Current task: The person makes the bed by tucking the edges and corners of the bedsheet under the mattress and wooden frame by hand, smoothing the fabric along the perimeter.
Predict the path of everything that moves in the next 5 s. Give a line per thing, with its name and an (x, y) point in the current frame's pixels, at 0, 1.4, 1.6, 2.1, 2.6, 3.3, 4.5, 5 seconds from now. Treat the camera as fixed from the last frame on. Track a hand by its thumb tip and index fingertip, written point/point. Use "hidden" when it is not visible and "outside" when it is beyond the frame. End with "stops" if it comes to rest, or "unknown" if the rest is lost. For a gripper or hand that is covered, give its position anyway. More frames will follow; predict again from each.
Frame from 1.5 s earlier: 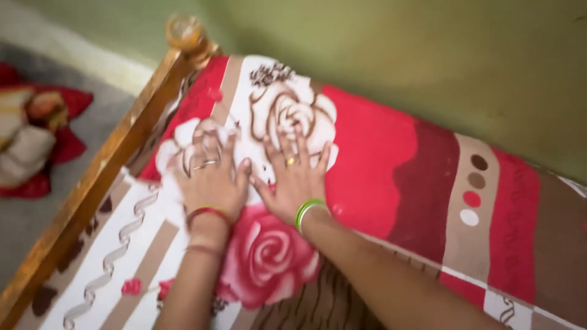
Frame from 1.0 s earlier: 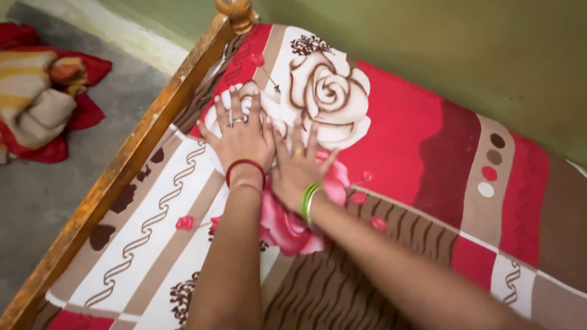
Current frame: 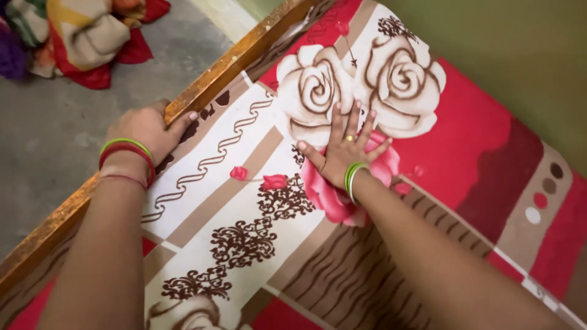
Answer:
left hand: (192, 115)/(165, 112) (180, 112)/(175, 108) (181, 115)/(174, 109) outside outside outside outside outside
right hand: (298, 145)/(342, 106) (212, 135)/(173, 104) (219, 143)/(170, 102) (223, 149)/(168, 107) outside outside outside outside

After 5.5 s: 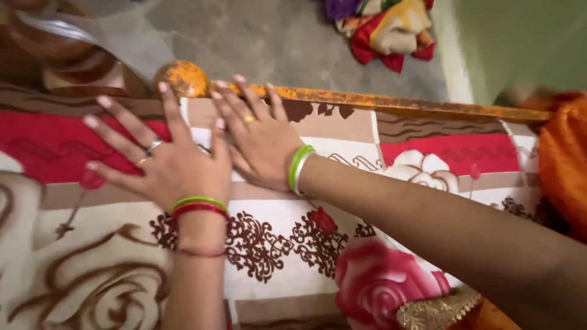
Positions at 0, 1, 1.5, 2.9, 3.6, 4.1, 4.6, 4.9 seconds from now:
left hand: (219, 119)/(162, 83) (191, 148)/(148, 103) (102, 138)/(41, 104) (159, 165)/(101, 170) (180, 154)/(125, 160) (268, 163)/(227, 162) (291, 150)/(252, 154) (315, 144)/(277, 150)
right hand: (226, 146)/(219, 95) (236, 177)/(197, 132) (147, 171)/(93, 125) (131, 160)/(67, 121) (259, 160)/(214, 128) (269, 155)/(222, 129) (350, 145)/(303, 125) (335, 130)/(302, 128)

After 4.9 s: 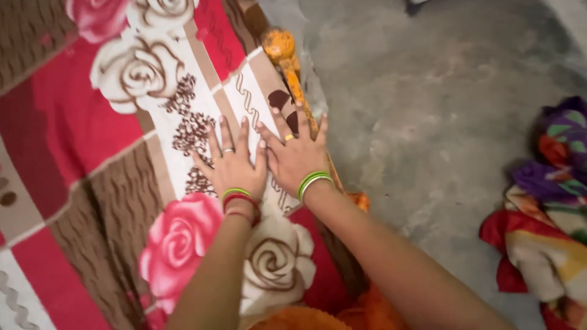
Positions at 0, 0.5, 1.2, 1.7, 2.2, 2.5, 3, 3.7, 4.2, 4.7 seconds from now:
red, brown and white rose-print bedsheet: (147, 174) (147, 174) (147, 174) outside outside outside hidden outside outside outside
left hand: (259, 145)/(242, 118) (259, 135)/(250, 112) (262, 128)/(249, 107) (260, 67)/(236, 69) (413, 1)/outside outside/(530, 253) unknown
right hand: (268, 151)/(258, 124) (270, 135)/(259, 109) (278, 138)/(259, 110) (279, 60)/(252, 45) outside outside unknown

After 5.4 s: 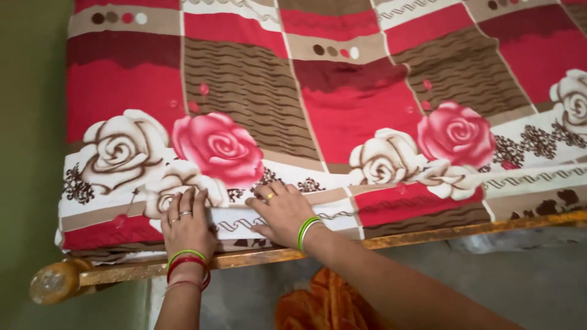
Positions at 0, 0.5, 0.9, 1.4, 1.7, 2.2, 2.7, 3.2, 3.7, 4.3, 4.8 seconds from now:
red, brown and white rose-print bedsheet: (316, 119) (313, 73) (322, 76) (365, 70) (418, 64) (445, 58) (453, 63) (479, 55) (484, 62) (482, 42) (561, 18)
left hand: (211, 230)/(203, 192) (232, 168)/(227, 160) (238, 166)/(232, 171) (344, 149)/(342, 137) (417, 151)/(411, 138) (436, 150)/(427, 151) (482, 150)/(474, 137) (508, 150)/(502, 143) (529, 151)/(498, 160) (520, 157)/(495, 164) outside
right hand: (254, 230)/(251, 200) (262, 172)/(257, 165) (266, 189)/(258, 174) (352, 183)/(343, 161) (430, 162)/(424, 140) (473, 155)/(473, 144) (475, 151)/(478, 146) (533, 150)/(536, 144) (545, 145)/(540, 156) (549, 155)/(527, 150) outside

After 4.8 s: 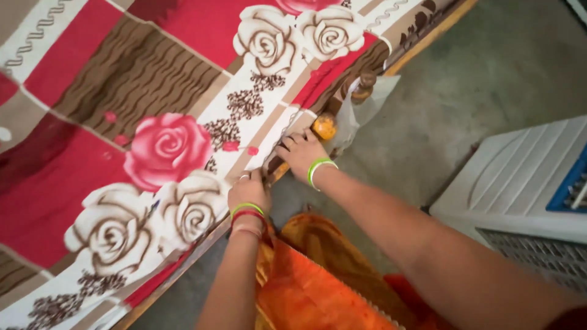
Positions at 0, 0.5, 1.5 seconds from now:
red, brown and white rose-print bedsheet: (160, 124) (200, 89) (209, 88)
left hand: (267, 183)/(260, 174) (277, 168)/(273, 163) (296, 152)/(291, 150)
right hand: (292, 161)/(279, 148) (295, 136)/(287, 131) (310, 155)/(306, 148)

